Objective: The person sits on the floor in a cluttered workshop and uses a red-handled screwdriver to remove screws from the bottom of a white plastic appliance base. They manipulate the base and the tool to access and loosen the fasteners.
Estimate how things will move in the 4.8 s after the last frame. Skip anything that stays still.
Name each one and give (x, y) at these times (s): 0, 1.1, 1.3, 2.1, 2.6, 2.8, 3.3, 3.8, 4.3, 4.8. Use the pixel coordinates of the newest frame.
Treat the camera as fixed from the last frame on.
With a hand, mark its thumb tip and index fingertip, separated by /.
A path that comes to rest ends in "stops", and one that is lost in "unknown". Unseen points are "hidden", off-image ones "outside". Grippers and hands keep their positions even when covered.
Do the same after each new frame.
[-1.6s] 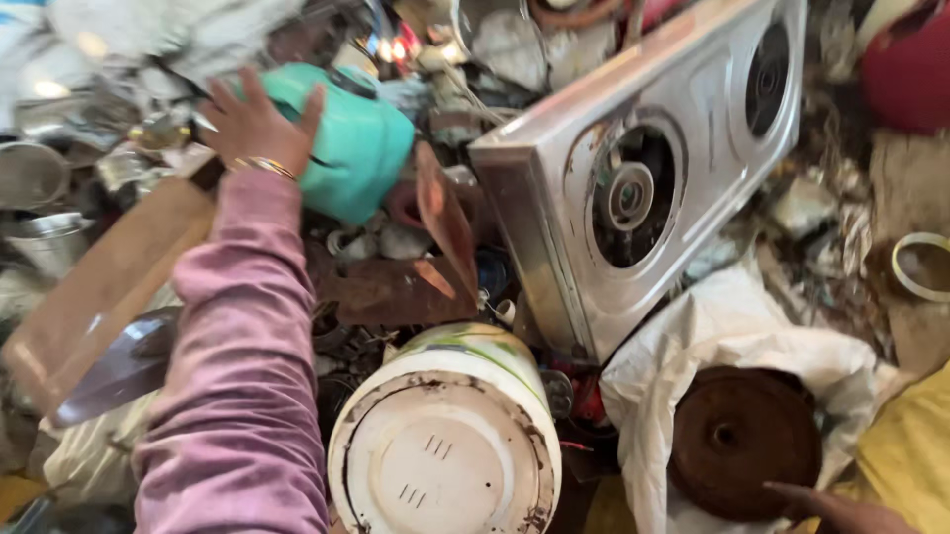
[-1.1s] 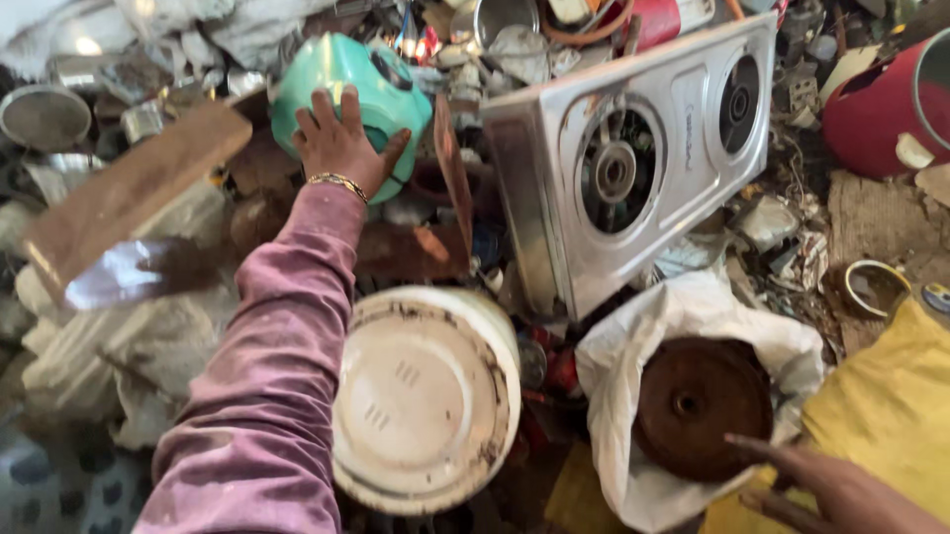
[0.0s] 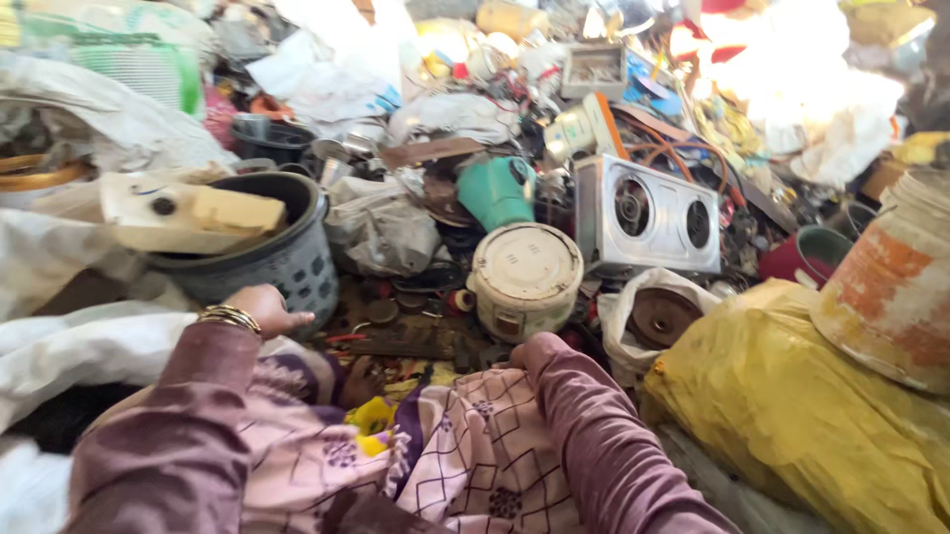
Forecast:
left hand: (314, 318)/(278, 319) (400, 316)/(414, 334) (476, 336)/(478, 355) (446, 377)/(435, 376) (446, 380)/(442, 379) (422, 371)/(416, 374) (323, 364)/(326, 341) (343, 401)/(347, 374) (368, 361)/(364, 357) (392, 354)/(389, 349)
right hand: (507, 367)/(520, 360) (618, 395)/(629, 398) (608, 408)/(625, 424) (618, 426)/(629, 437) (508, 427)/(506, 416) (486, 426)/(486, 416) (492, 407)/(498, 402) (476, 424)/(494, 428) (475, 444)/(478, 445) (478, 452)/(482, 449)

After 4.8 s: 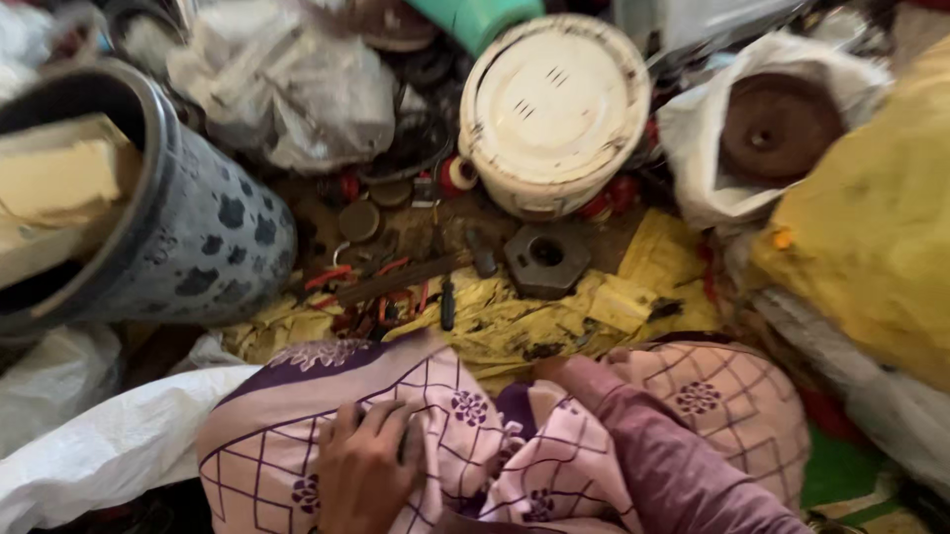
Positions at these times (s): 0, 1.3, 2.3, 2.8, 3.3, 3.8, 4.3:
left hand: (417, 421)/(407, 406) (467, 430)/(452, 404) (457, 423)/(448, 378) (388, 419)/(381, 408) (285, 415)/(273, 376) (525, 301)/(524, 291) (327, 241)/(297, 219)
right hand: (543, 378)/(544, 367) (579, 327)/(579, 303) (559, 303)/(558, 302) (556, 298)/(552, 292) (611, 266)/(591, 257) (581, 280)/(530, 303) (578, 275)/(579, 275)

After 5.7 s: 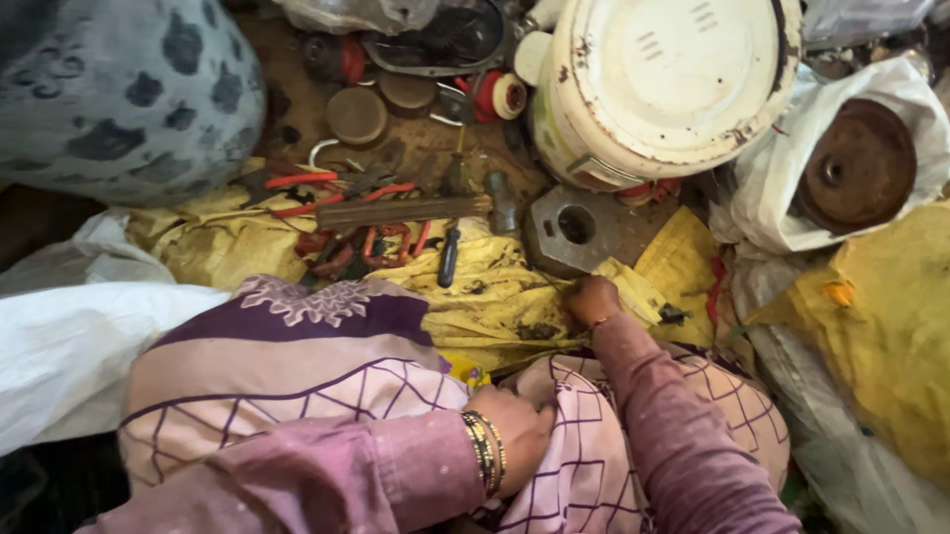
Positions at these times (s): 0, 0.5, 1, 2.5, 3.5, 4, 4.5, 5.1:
left hand: (532, 444)/(534, 425) (543, 432)/(541, 422) (530, 439)/(532, 420) (534, 467)/(544, 448) (553, 447)/(551, 432) (544, 451)/(549, 428) (550, 444)/(552, 424) (543, 448)/(551, 421)
right hand: (561, 301)/(573, 296) (557, 253)/(557, 238) (474, 291)/(472, 283) (554, 294)/(556, 271) (552, 256)/(549, 253) (524, 281)/(541, 277) (525, 278)/(539, 268) (531, 274)/(541, 269)

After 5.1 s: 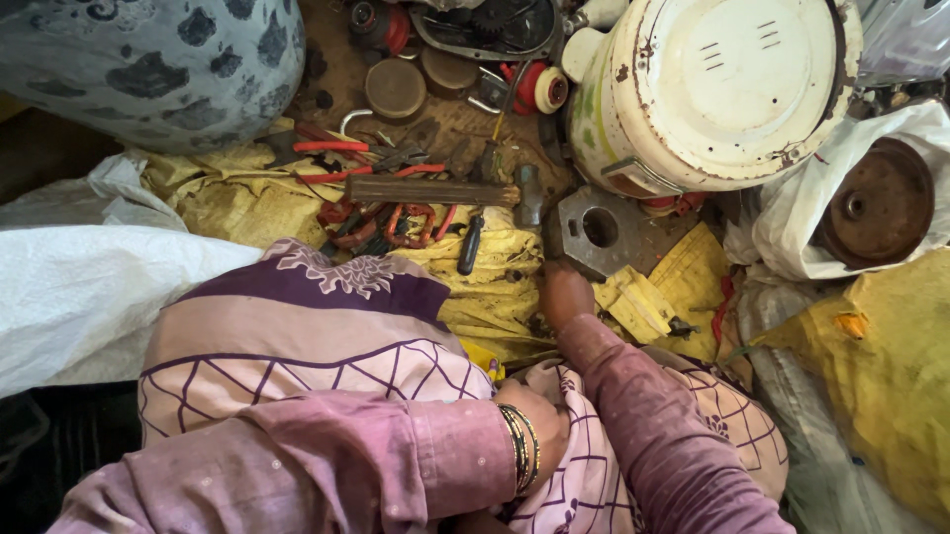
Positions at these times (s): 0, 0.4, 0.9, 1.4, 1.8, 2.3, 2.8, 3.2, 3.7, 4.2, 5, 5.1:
left hand: (542, 453)/(549, 427) (549, 447)/(551, 425) (548, 448)/(550, 425) (549, 447)/(545, 426) (546, 453)/(546, 425) (551, 447)/(547, 425) stops
right hand: (535, 277)/(545, 273) (543, 280)/(554, 280) (613, 244)/(612, 251) (561, 311)/(571, 305) (528, 330)/(544, 320) (584, 298)/(592, 298) (572, 298)/(593, 297) (565, 299)/(567, 297) (549, 309)/(560, 300) (537, 324)/(546, 311) (549, 323)/(556, 315) (543, 329)/(552, 319)

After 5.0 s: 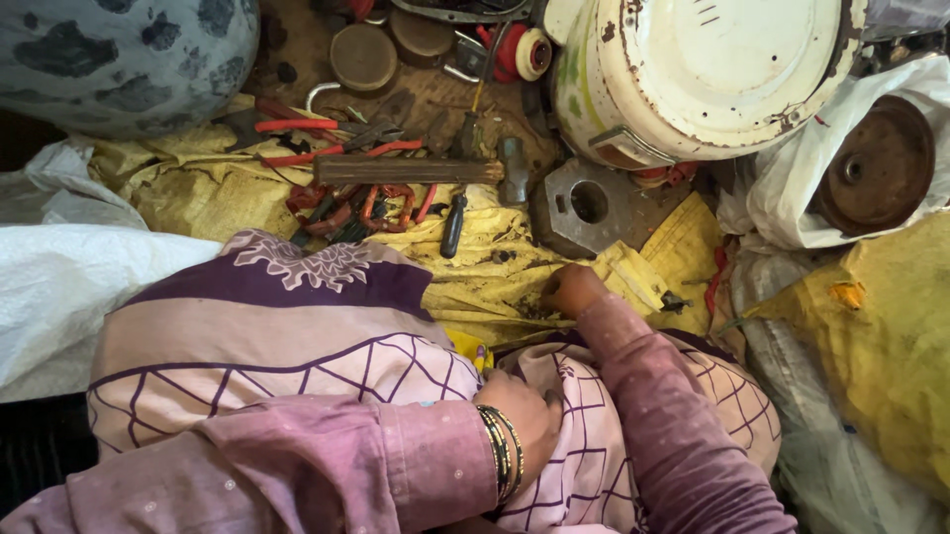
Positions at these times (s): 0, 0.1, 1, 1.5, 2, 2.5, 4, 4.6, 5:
white round rice cooker with green pattern: (704, 62) (704, 62) (704, 62) (704, 62) (704, 62) (704, 62) (729, 89) (674, 336) (611, 270)
left hand: (543, 432)/(537, 409) (542, 433)/(536, 412) (532, 438)/(535, 409) (536, 433)/(534, 408) (531, 433)/(529, 407) (504, 431)/(503, 406) (521, 313)/(501, 254) (612, 312)/(583, 197) (503, 200)/(504, 204)
right hand: (542, 304)/(549, 295) (536, 309)/(546, 299) (551, 300)/(556, 291) (539, 292)/(543, 282) (502, 303)/(509, 294) (525, 275)/(515, 277) (628, 173)/(642, 145) (669, 261)/(628, 254) (674, 274)/(612, 262)

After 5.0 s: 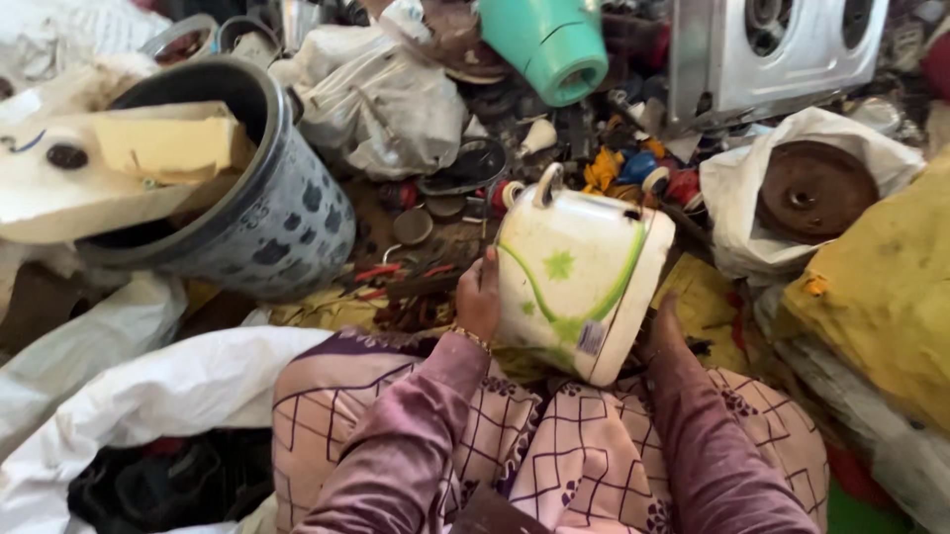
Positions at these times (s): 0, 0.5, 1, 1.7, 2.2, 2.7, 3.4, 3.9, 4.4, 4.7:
white round rice cooker with green pattern: (580, 279) (626, 250) (605, 285) (597, 257) (615, 286) (610, 296) (614, 302) stops
wooden-handled hammer: (423, 282) (423, 282) (423, 282) (423, 282) (423, 282) (423, 282) (486, 306) stops
left hand: (489, 252)/(501, 261) (501, 258)/(503, 254) (517, 262)/(527, 269) (522, 270)/(528, 267) (441, 234)/(428, 235) (450, 310)/(443, 295) (472, 307)/(460, 298) (385, 237)/(375, 232) (435, 262)/(434, 261) (452, 292)/(452, 288)
right hand: (676, 288)/(633, 298) (754, 275)/(734, 267) (717, 275)/(694, 282) (713, 261)/(683, 256) (695, 291)/(706, 270) (718, 286)/(695, 283) (716, 287)/(699, 282) (711, 280)/(691, 279) (714, 287)/(696, 284) (718, 289)/(699, 284)

